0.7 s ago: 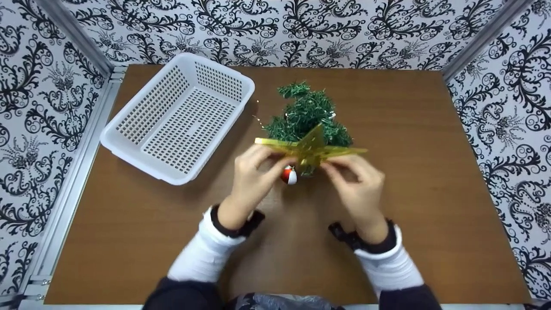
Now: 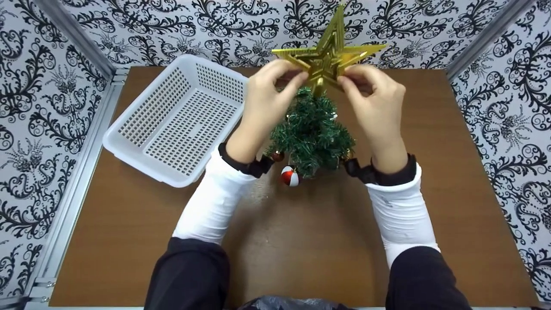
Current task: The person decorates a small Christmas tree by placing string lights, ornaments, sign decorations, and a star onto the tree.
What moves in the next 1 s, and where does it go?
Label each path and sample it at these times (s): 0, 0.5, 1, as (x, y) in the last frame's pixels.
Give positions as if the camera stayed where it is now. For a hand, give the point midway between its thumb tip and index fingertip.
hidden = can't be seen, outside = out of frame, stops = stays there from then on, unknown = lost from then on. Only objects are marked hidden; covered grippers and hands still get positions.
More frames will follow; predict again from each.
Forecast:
right hand: (344, 78) (335, 86) unknown

